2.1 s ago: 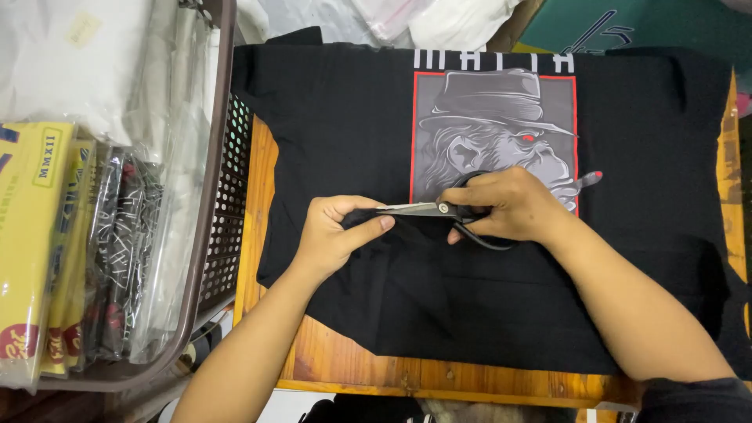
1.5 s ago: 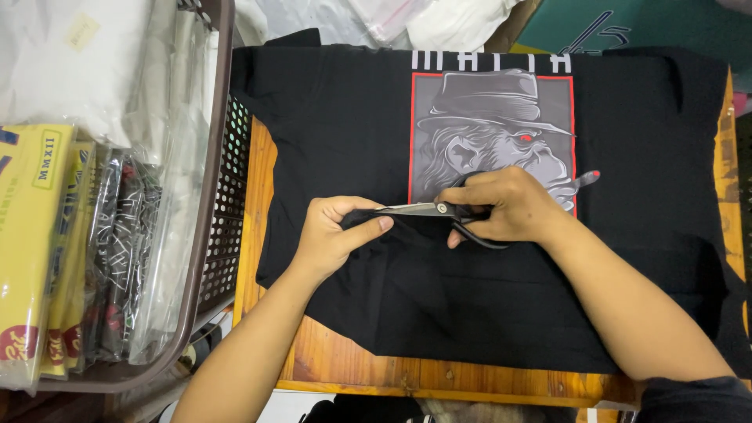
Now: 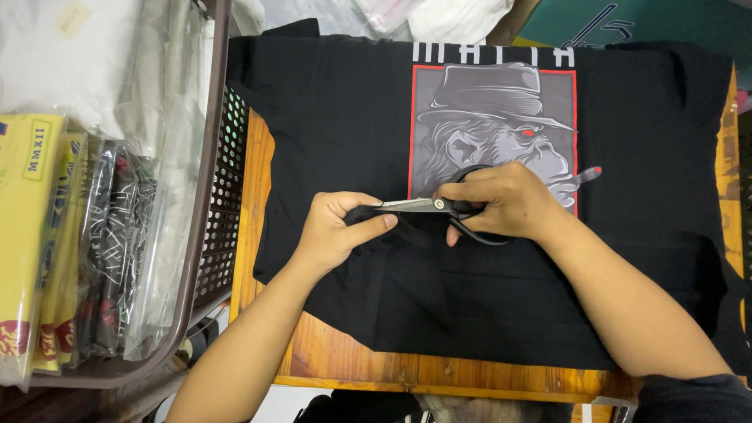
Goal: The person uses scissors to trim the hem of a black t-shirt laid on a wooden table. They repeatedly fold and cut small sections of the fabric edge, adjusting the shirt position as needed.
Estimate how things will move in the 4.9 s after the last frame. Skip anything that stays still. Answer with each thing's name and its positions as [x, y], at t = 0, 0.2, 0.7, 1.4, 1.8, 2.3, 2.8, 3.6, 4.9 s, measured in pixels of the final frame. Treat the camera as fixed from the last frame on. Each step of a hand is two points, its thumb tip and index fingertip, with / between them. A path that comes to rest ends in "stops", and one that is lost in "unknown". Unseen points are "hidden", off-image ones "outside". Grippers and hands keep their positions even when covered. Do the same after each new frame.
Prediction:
black-handled scissors: [439, 204] [439, 203] [437, 207] [436, 205] [443, 197] [445, 198] [448, 200] [455, 199] [446, 201]
left hand: [397, 219]/[393, 210] [397, 219]/[393, 210] [397, 221]/[394, 212] [397, 216]/[395, 210] [380, 203]/[383, 192] [384, 205]/[385, 193] [389, 212]/[386, 197] [383, 211]/[383, 195] [393, 217]/[389, 202]
right hand: [442, 243]/[436, 194] [444, 240]/[437, 193] [437, 246]/[431, 195] [444, 243]/[433, 193] [451, 236]/[442, 185] [449, 239]/[440, 188] [453, 199]/[446, 184] [449, 201]/[457, 182] [449, 204]/[441, 183]

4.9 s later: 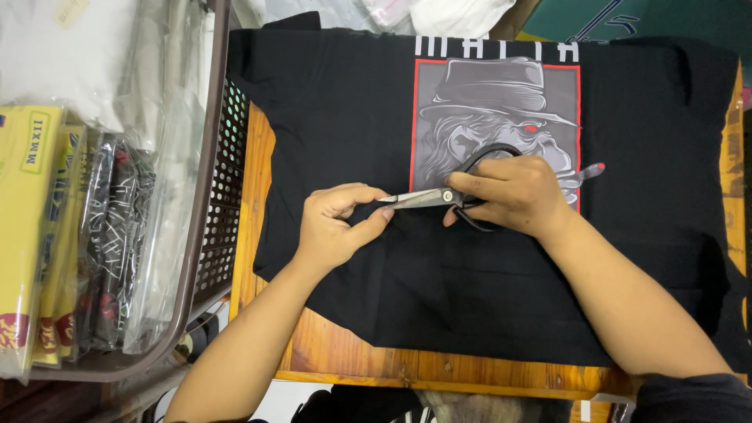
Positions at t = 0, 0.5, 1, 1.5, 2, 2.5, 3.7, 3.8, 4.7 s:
black-handled scissors: [448, 196] [448, 196] [451, 198] [448, 197] [448, 196] [446, 196] [514, 111] [513, 108] [528, 113]
left hand: [395, 212]/[390, 196] [392, 212]/[389, 196] [392, 215]/[391, 201] [389, 212]/[388, 197] [388, 212]/[389, 197] [383, 210]/[386, 197] [372, 275]/[379, 275] [372, 299]/[379, 307] [389, 160]/[383, 163]
right hand: [451, 199]/[443, 178] [450, 205]/[442, 177] [453, 204]/[445, 184] [449, 202]/[442, 182] [455, 205]/[444, 181] [460, 205]/[444, 182] [522, 121]/[485, 123] [521, 117]/[485, 121] [529, 122]/[496, 124]

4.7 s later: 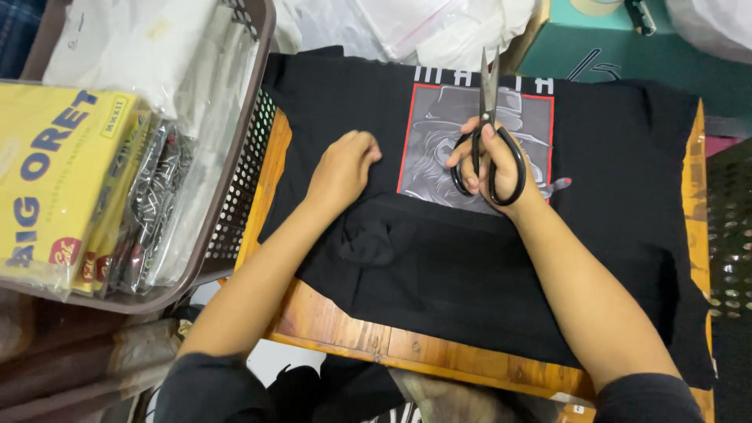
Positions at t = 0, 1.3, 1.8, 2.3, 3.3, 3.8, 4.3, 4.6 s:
black-handled scissors: [486, 120] [454, 131] [370, 230] [399, 203] [455, 152] [623, 114] [623, 141] [592, 159]
black t-shirt with gorilla print: [464, 215] [464, 215] [464, 231] [460, 236] [465, 222] [481, 218] [482, 209] [483, 210]
left hand: [377, 154]/[372, 156] [207, 366]/[233, 348] [346, 271]/[333, 252] [337, 268]/[346, 263] [403, 218]/[398, 203] [519, 201]/[517, 149] [457, 134]/[466, 121] [453, 139]/[450, 131]
right hand: [486, 125]/[464, 128] [453, 136]/[439, 142] [353, 262]/[356, 234] [380, 249]/[388, 220] [426, 202]/[432, 167] [519, 178]/[567, 123] [545, 204]/[565, 109] [554, 200]/[577, 134]

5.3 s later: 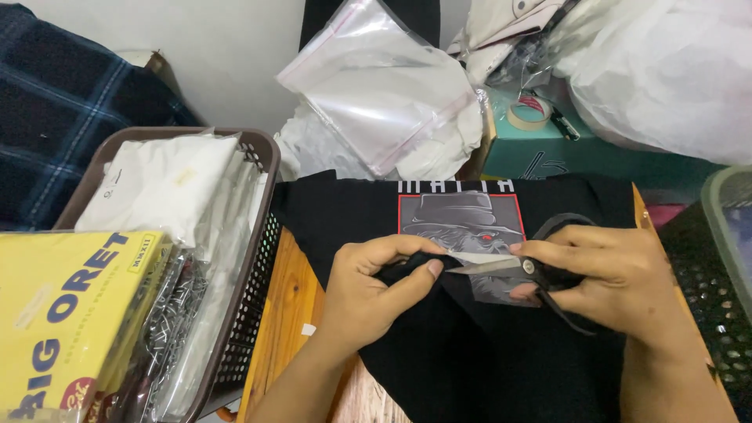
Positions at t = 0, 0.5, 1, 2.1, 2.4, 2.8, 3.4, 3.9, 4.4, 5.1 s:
black-handled scissors: [530, 267] [518, 265] [513, 266] [512, 268] [512, 267] [514, 267] [513, 268] [510, 267] [532, 238] [505, 249]
left hand: [435, 264]/[443, 259] [439, 271]/[444, 266] [438, 274]/[444, 270] [435, 275]/[440, 271] [435, 274]/[438, 272] [434, 273]/[437, 275] [435, 275]/[438, 277] [431, 272]/[434, 276] [452, 279]/[447, 265] [472, 293]/[461, 257]
right hand: [516, 292]/[518, 248] [507, 284]/[507, 247] [503, 284]/[501, 247] [515, 286]/[503, 249] [523, 288]/[505, 251] [526, 287]/[507, 250] [512, 288]/[504, 254] [522, 279]/[506, 252] [501, 270]/[508, 239] [472, 278]/[483, 252]

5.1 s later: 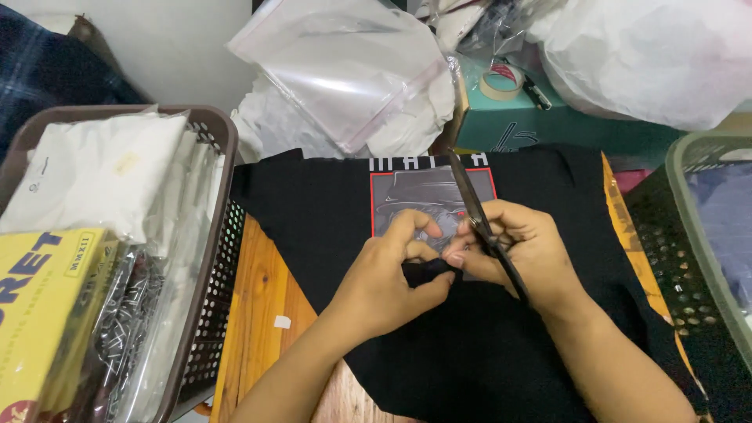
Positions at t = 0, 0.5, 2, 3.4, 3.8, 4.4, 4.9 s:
black-handled scissors: [483, 229] [512, 207] [461, 243] [486, 226] [482, 240] [472, 241] [471, 240]
left hand: [450, 278]/[437, 241] [454, 263]/[466, 255] [410, 242]/[423, 240] [382, 219]/[427, 232] [401, 229]/[428, 243] [396, 228]/[419, 259] [396, 230]/[420, 251]
right hand: [449, 262]/[460, 233] [463, 237]/[482, 212] [430, 287]/[452, 238] [449, 288]/[468, 218] [442, 252]/[474, 223] [437, 255]/[463, 228] [442, 252]/[465, 229]

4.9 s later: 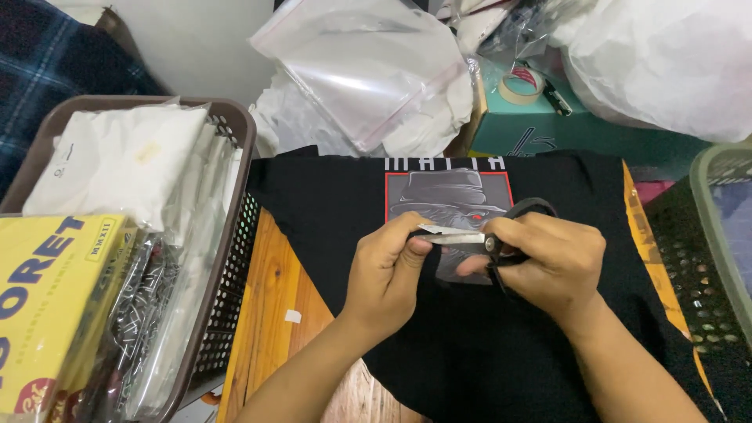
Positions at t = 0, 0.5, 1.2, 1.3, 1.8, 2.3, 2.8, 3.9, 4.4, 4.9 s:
black-handled scissors: [491, 243] [528, 219] [535, 216] [539, 214] [529, 224] [521, 217] [516, 235] [491, 235] [503, 220] [505, 197]
black t-shirt with gorilla print: [458, 282] [459, 283] [463, 285] [463, 285] [462, 284] [462, 285] [461, 285] [482, 269] [474, 267] [470, 273]
left hand: [418, 229]/[440, 252] [448, 236]/[467, 236] [472, 248]/[467, 238] [459, 244]/[461, 237] [457, 238]/[465, 231] [450, 239]/[458, 224] [455, 245]/[463, 230] [372, 201]/[371, 191] [309, 174]/[310, 170] [293, 163]/[302, 162]
right hand: [461, 254]/[485, 232] [511, 274]/[500, 214] [474, 253]/[502, 223] [476, 252]/[506, 220] [467, 251]/[497, 226] [471, 242]/[490, 220] [462, 248]/[486, 228] [450, 286]/[473, 249] [461, 272]/[487, 239] [466, 251]/[487, 217]

